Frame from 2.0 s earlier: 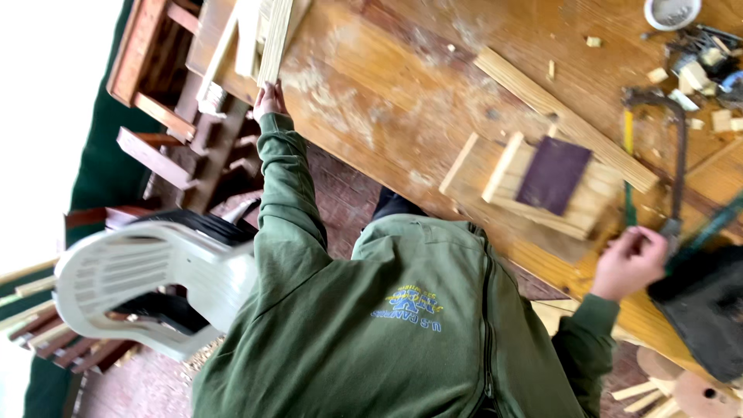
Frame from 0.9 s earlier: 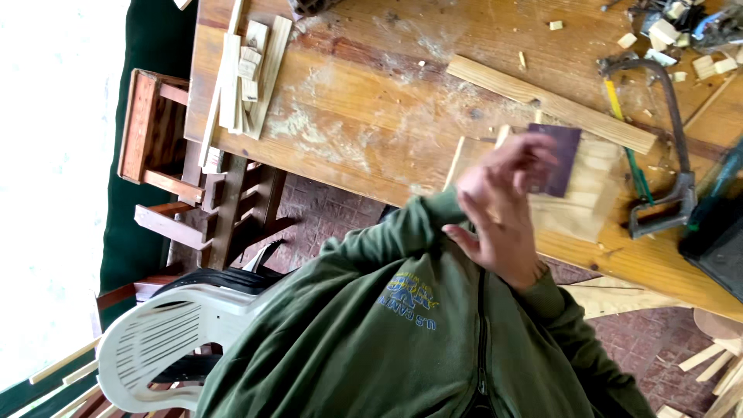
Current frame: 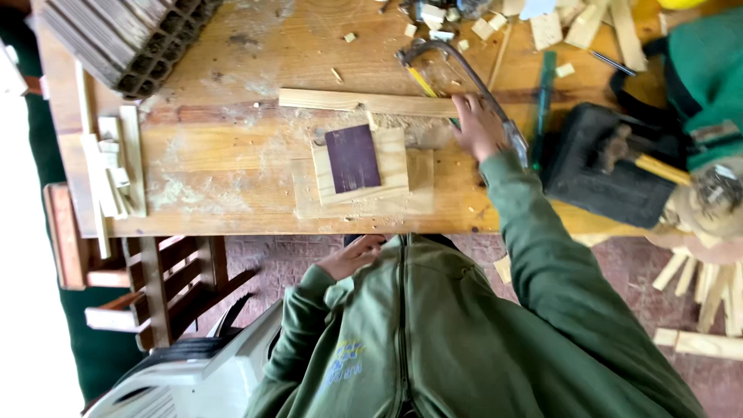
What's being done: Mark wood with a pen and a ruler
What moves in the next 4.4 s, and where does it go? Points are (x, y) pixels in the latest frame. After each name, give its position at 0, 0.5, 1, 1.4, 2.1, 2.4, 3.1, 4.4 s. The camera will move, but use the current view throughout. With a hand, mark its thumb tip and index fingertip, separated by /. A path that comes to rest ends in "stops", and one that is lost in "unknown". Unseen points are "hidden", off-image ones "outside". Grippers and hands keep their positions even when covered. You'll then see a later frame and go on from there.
short notched wooden plank: (371, 103) (389, 95) (474, 92) (370, 140) (350, 175) (352, 174) (423, 77) (364, 162)
left hand: (376, 248)/(387, 237) (350, 259)/(356, 255) (374, 268)/(390, 255) (347, 254)/(348, 255) (353, 197)/(329, 156) (354, 209)/(333, 140) (323, 191)/(309, 171) (330, 177)/(321, 144)
right hand: (451, 124)/(456, 99) (456, 122)/(468, 104) (500, 142)/(518, 142) (464, 196)/(479, 194) (425, 168)/(442, 168) (413, 198)/(431, 159) (459, 150)/(494, 140) (337, 228)/(342, 183)

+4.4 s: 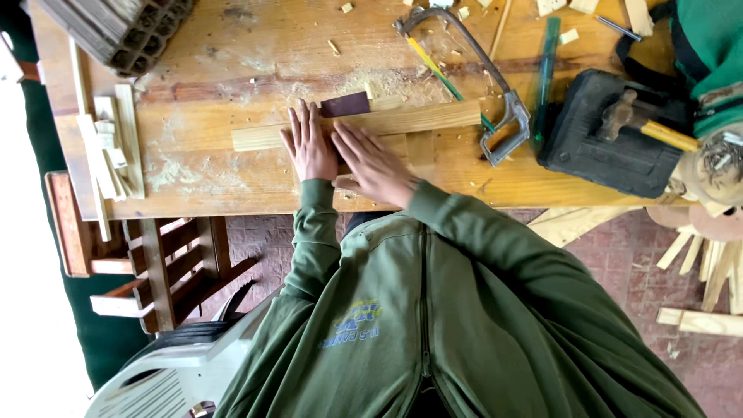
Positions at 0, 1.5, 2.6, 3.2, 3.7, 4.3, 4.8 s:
green plastic ruler: (544, 81) (549, 55) (408, 126) (415, 121) (408, 123) (415, 120) (421, 118)
left hand: (322, 138)/(312, 103) (326, 145)/(325, 127) (317, 144)/(316, 122) (345, 137)/(332, 116) (347, 130)/(330, 114) (356, 141)/(362, 126) (365, 146)/(368, 130)
right hand: (331, 182)/(334, 138) (545, 93)/(550, 90) (429, 131)/(421, 117) (425, 116)/(421, 97) (412, 132)/(410, 114) (420, 129)/(404, 112) (479, 119)/(487, 114)

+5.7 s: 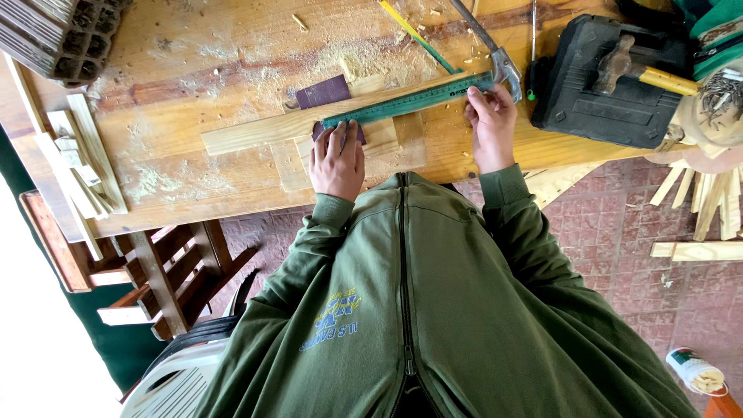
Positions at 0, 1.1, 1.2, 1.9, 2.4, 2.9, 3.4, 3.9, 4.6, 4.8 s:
green plastic ruler: (409, 101) (404, 103) (403, 103) (404, 104) (404, 104) (405, 105) (415, 103) (414, 105) (418, 111) (434, 110)
left hand: (356, 144)/(354, 123) (378, 144)/(366, 118) (384, 148)/(366, 118) (388, 152)/(367, 116) (388, 150)/(370, 117) (385, 149)/(368, 117) (243, 141)/(202, 148) (252, 144)/(256, 151) (253, 144)/(257, 148) (248, 142)/(253, 146)
right hand: (469, 88)/(477, 88) (465, 91)/(490, 78) (466, 92)/(490, 80) (469, 92)/(492, 86) (467, 97)/(490, 87) (471, 92)/(490, 90) (478, 82)/(496, 79) (476, 87)/(494, 84) (487, 84)/(500, 86) (520, 77)/(523, 86)

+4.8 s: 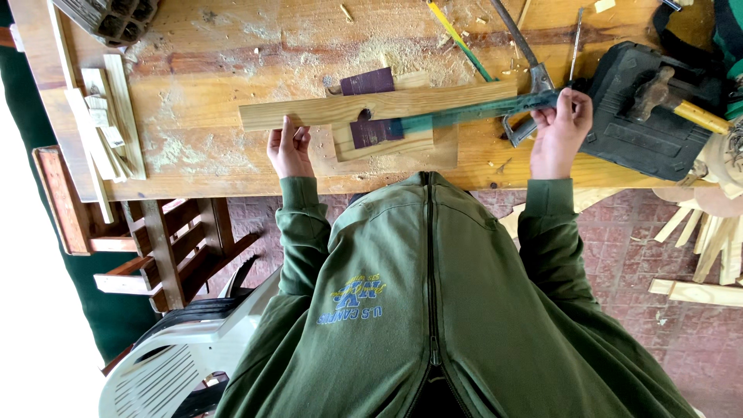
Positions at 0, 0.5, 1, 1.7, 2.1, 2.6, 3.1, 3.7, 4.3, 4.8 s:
green plastic ruler: (475, 111) (445, 111) (445, 113) (440, 113) stops
left hand: (286, 120)/(289, 124) (277, 123)/(282, 129) (301, 135)/(293, 147) (332, 117)/(321, 93) (351, 123)/(328, 93) (356, 130)/(333, 91) (358, 128)/(334, 91) (359, 125)/(336, 85) (359, 125)/(335, 82) (358, 124)/(330, 79)
right hand: (568, 89)/(570, 98) (534, 99)/(538, 106) (535, 98)/(527, 103) (499, 104)/(510, 107) (496, 103)/(508, 106) (494, 106)/(507, 117) (495, 109)/(507, 113) (496, 114)/(507, 112) (498, 113)/(515, 100) (548, 103)/(556, 103)

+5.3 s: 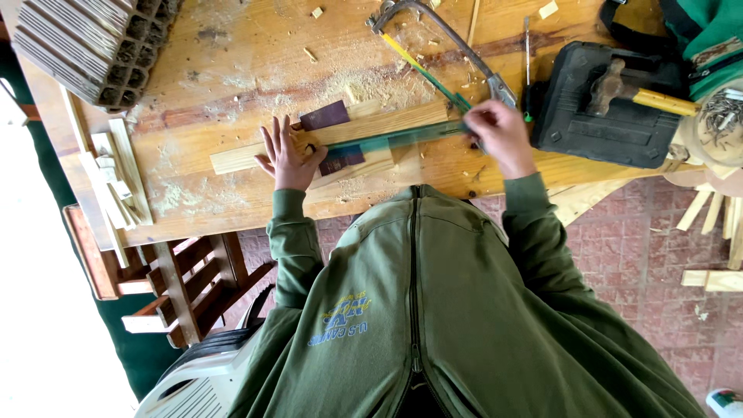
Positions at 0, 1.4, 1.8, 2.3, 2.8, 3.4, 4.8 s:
short notched wooden plank: (331, 137) (458, 61) (546, 60) outside outside stops
green plastic ruler: (397, 138) (551, 36) stops
left hand: (323, 151)/(286, 115) (443, 113)/(437, 106) (537, 131)/(529, 110) (449, 195)/(453, 191) (396, 226)/(402, 218) (404, 229)/(403, 225) (524, 207)/(499, 212)
right hand: (460, 117)/(465, 113) (484, 168)/(478, 136) (557, 143)/(547, 140) (648, 21)/(645, 35) (617, 53)/(624, 49) (567, 250)/(570, 247) outside

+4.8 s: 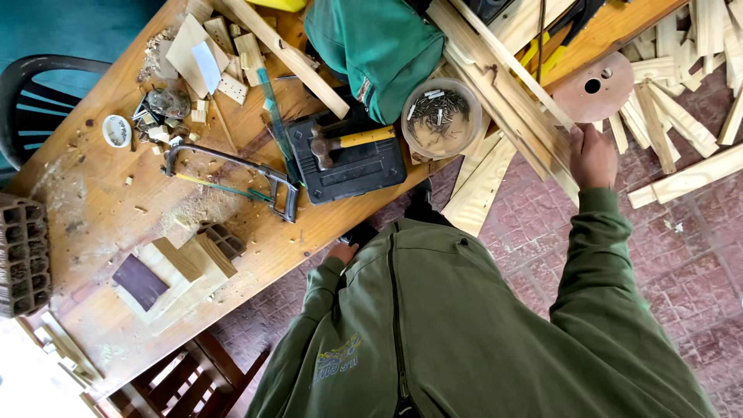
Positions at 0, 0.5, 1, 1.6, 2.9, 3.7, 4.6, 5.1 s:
long wooden plank with dark knots: (488, 84) (488, 84) (488, 84) (491, 68) (260, 145) (197, 236) (163, 302) (112, 317)
plain pine board: (509, 60) (507, 67) (502, 65) (491, 69) (491, 69) (491, 69) (491, 69) hidden
left hand: (360, 243)/(350, 253) (366, 239)/(358, 251) (369, 238)/(361, 249) (372, 238)/(366, 250) (324, 163)/(318, 149) (213, 240)/(233, 199) (124, 318)/(128, 302) (78, 340)/(82, 325)
right hand: (578, 130)/(579, 135) (554, 138)/(577, 128) (533, 112)/(555, 110) (539, 138)/(561, 138) (502, 214)/(511, 213) (450, 222)/(472, 188) (352, 219)/(342, 194) (239, 212)/(241, 200)

